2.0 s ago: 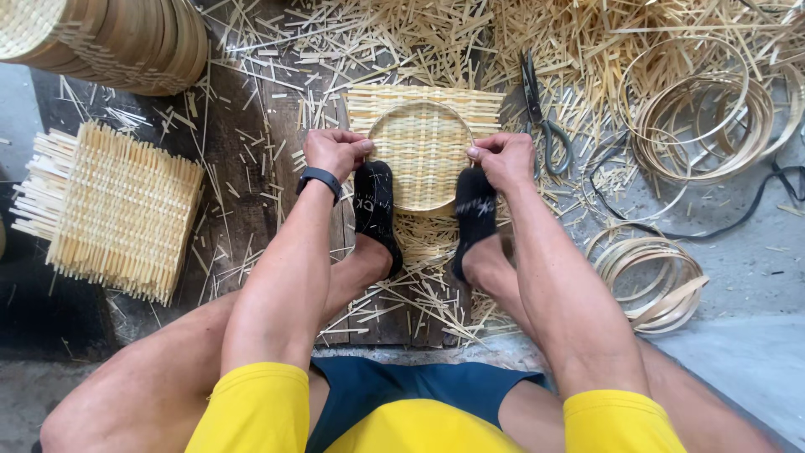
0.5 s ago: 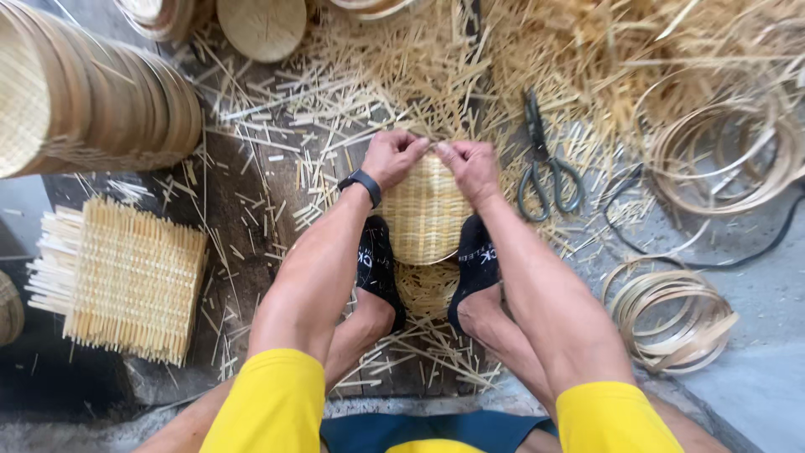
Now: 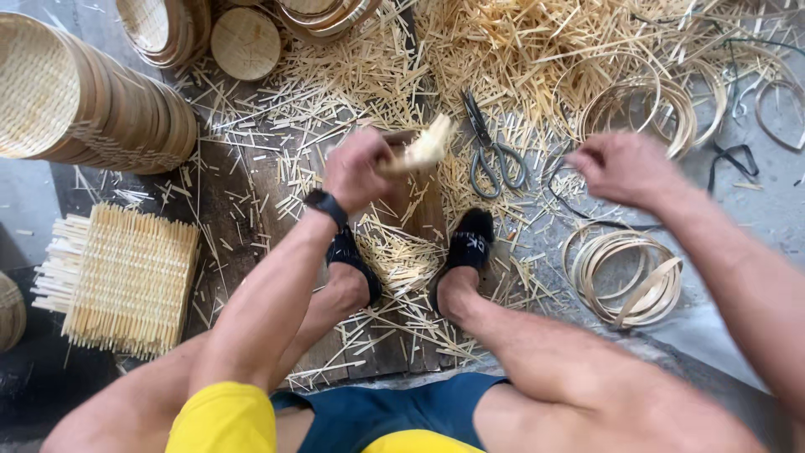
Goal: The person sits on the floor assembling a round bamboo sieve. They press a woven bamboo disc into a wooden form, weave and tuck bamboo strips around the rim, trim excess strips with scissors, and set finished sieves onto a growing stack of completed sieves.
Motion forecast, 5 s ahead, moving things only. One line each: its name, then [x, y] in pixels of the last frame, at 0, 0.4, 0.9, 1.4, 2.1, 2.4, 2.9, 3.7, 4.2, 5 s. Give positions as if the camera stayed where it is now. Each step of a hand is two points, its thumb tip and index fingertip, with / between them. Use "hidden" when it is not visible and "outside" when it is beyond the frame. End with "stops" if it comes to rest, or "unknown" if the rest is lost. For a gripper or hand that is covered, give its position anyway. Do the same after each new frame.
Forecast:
large metal scissors: [487, 145] [488, 144] [492, 187] [464, 182] [454, 178] [448, 173] [445, 172] [447, 165] [446, 174] [442, 175]
round wooden form with knob: [400, 157] [388, 184] [393, 194] [394, 195] [393, 195] [394, 195] [394, 199] [399, 196] [393, 199] [393, 201]
woven bamboo mat: [420, 148] [395, 182] [397, 196] [397, 195] [391, 198] [392, 199] [391, 202] [396, 198] [392, 198] hidden
left hand: [396, 172]/[380, 160] [400, 212]/[370, 185] [419, 214]/[406, 166] [423, 211]/[385, 168] [407, 229]/[404, 169] [417, 224]/[403, 168] [397, 239]/[416, 184] [421, 227]/[406, 169] [400, 236]/[413, 178] [413, 226]/[417, 183]
right hand: [569, 161]/[578, 159] [484, 181]/[509, 154] [486, 207]/[511, 200] [486, 187]/[496, 183] [477, 181]/[486, 178] [467, 192]/[483, 173] [474, 179]/[482, 171] [468, 186]/[484, 161] [473, 176]/[485, 175] [472, 178]/[481, 169]

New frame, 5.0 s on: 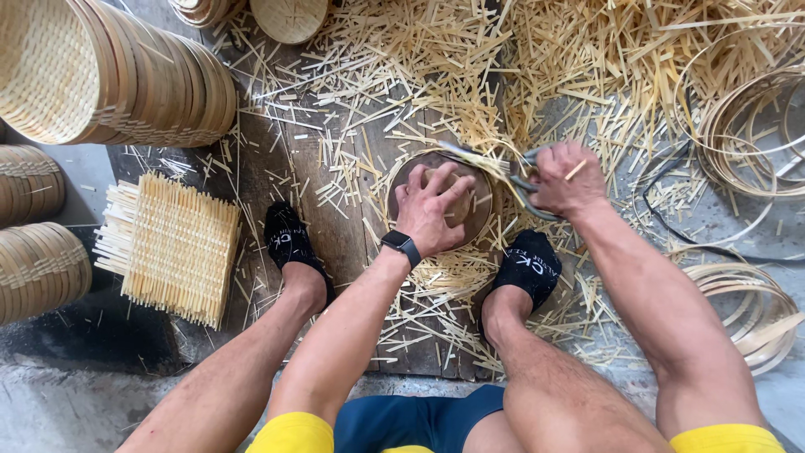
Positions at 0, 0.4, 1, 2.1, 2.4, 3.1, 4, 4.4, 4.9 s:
large metal scissors: [503, 171] [503, 167] [588, 127] stops
round wooden form with knob: [441, 200] [440, 202] [452, 210] [451, 209] [461, 191] [456, 186] [462, 210] [551, 188] [540, 192]
woven bamboo mat: hidden hidden hidden hidden hidden hidden [441, 202] [409, 166] [418, 165]
thin bamboo hoop: hidden hidden [451, 209] [454, 210] [464, 194] [455, 190] [440, 200] [409, 165] [424, 162]
left hand: [461, 230]/[472, 182] [446, 242]/[477, 208] [444, 160]/[429, 149] [412, 197]/[402, 193] [426, 218]/[428, 214] [426, 221]/[415, 200] [414, 165]/[421, 177] [372, 196]/[382, 190] [387, 217]/[405, 204]
right hand: [539, 173]/[553, 163] [541, 177]/[553, 165] [525, 191]/[533, 179] [498, 214]/[504, 215] [505, 215]/[503, 215] [502, 203]/[511, 195] [465, 235]/[487, 199] [561, 211]/[563, 169] [556, 211]/[543, 185]

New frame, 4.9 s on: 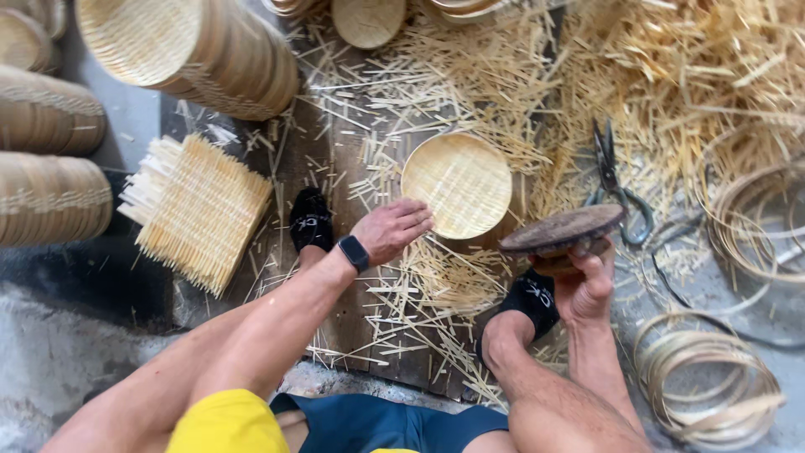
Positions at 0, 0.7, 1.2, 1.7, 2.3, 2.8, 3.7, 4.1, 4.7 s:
round wooden form with knob: [562, 233] [556, 229] [493, 201] [481, 196] [477, 196] hidden hidden hidden hidden
woven bamboo mat: [457, 185] [135, 10] [127, 39] stops
thin bamboo hoop: [457, 185] [155, 13] hidden hidden hidden hidden hidden hidden hidden
woven bamboo mat: [197, 211] [197, 211] [197, 211] [197, 211] [164, 191] [470, 201] [467, 210] [472, 205] [472, 205]
thin bamboo hoop: [768, 184] [768, 184] [768, 184] [768, 184] [768, 184] [768, 184] [768, 184] [768, 184] [606, 225]
left hand: [410, 228]/[430, 220] [192, 59]/[198, 60] [421, 177]/[410, 173] [309, 182]/[305, 152] [210, 199]/[207, 193] [460, 269]/[479, 244] [408, 209]/[391, 186] [379, 183]/[343, 160] [491, 166]/[509, 175]
right hand: [577, 252]/[568, 227] [569, 241]/[562, 225] [526, 201]/[500, 190] [511, 220]/[503, 225] [531, 226]/[519, 232] [529, 211]/[525, 203] [592, 226]/[607, 227] [702, 252]/[734, 241] [620, 318]/[610, 314]

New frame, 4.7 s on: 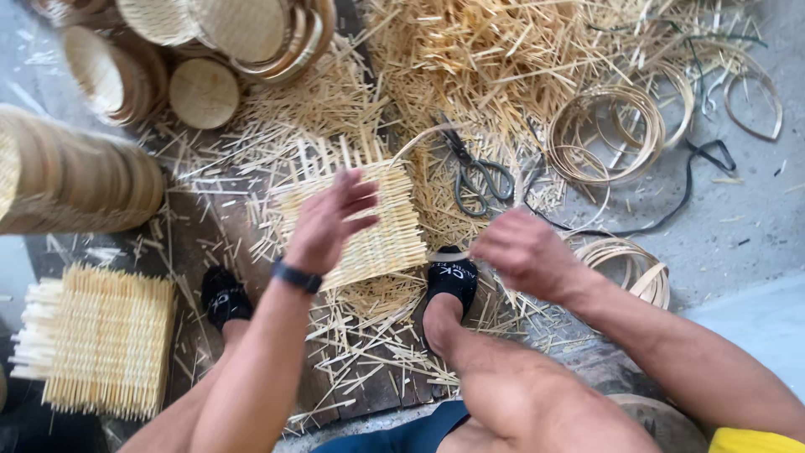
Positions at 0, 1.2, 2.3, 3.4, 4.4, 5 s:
thin bamboo hoop: [455, 189] [319, 167] [355, 215] [358, 219] [365, 221] [356, 219]
left hand: [338, 178]/[360, 180] [225, 179]/[265, 174] [310, 220]/[306, 215] [315, 227]/[308, 222] [350, 176]/[351, 174] [350, 178]/[350, 181]
right hand: [488, 253]/[478, 253] [416, 109]/[390, 142] [399, 198]/[401, 188] [402, 201]/[408, 192] [347, 264]/[334, 226] [352, 188]/[347, 174]

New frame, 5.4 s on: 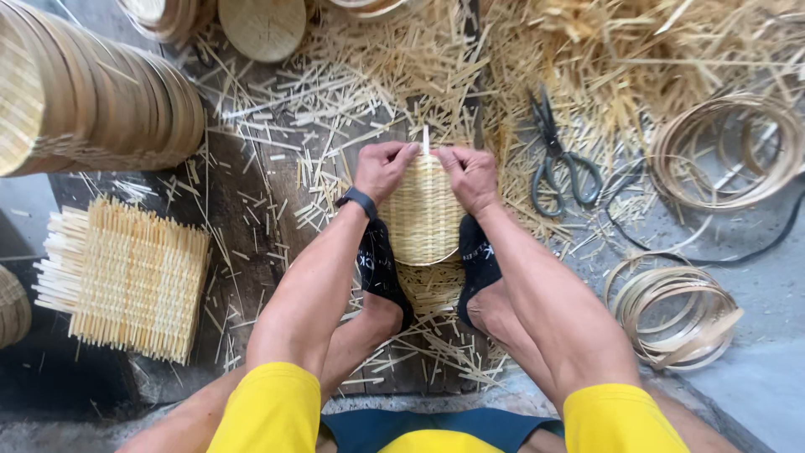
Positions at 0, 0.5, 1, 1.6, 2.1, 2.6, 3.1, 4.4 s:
large metal scissors: [555, 151] [555, 151] [547, 146] [551, 198] [510, 205] [513, 207] [517, 196] [535, 227]
round wooden form with knob: hidden hidden [405, 209] [419, 207] [415, 204] [439, 203] [434, 205] [432, 205]
woven bamboo mat: [423, 205] [442, 214] [410, 203] [426, 207] [422, 204] [442, 205] [434, 208] [430, 206]
left hand: [415, 147]/[413, 145] [433, 237]/[436, 236] [407, 228]/[380, 195] [415, 235]/[448, 186] [436, 238]/[417, 180] [473, 230]/[434, 181] [450, 242]/[446, 183] [456, 234]/[438, 182]
right hand: [442, 154]/[434, 155] [640, 208]/[643, 195] [544, 188]/[570, 162] [526, 222]/[529, 228] [489, 234]/[509, 240] [534, 226]/[548, 220] [532, 203]/[551, 198] [533, 245]/[557, 228]

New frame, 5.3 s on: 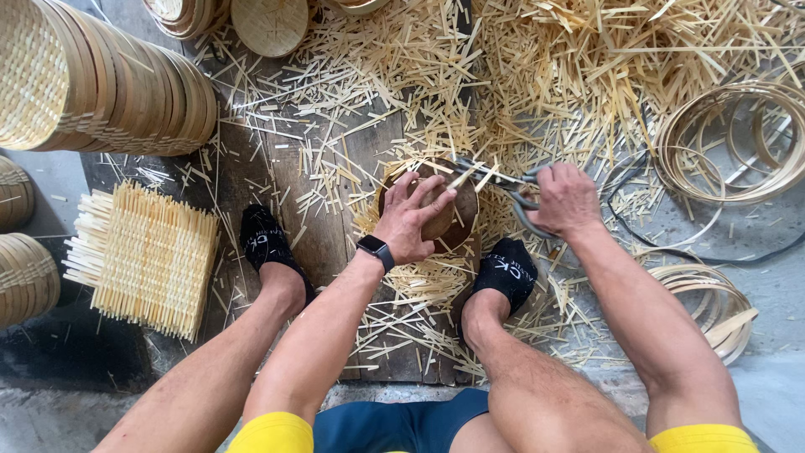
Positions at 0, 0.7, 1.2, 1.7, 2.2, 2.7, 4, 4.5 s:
large metal scissors: [509, 185] [497, 183] [498, 184] [496, 181] [487, 176] [555, 148] stops
left hand: [425, 244]/[455, 193] [443, 231]/[427, 175] [439, 240]/[423, 173] [449, 233]/[442, 179] [432, 249]/[457, 205] [442, 247]/[451, 187] [391, 211]/[383, 207] [402, 240]/[403, 243]
right hand: [519, 197]/[549, 183] [519, 184]/[529, 179] [522, 181]/[534, 177] [518, 191]/[533, 176] [508, 198]/[533, 171] [532, 181]/[582, 165] [473, 222]/[476, 223] [468, 237]/[468, 241]

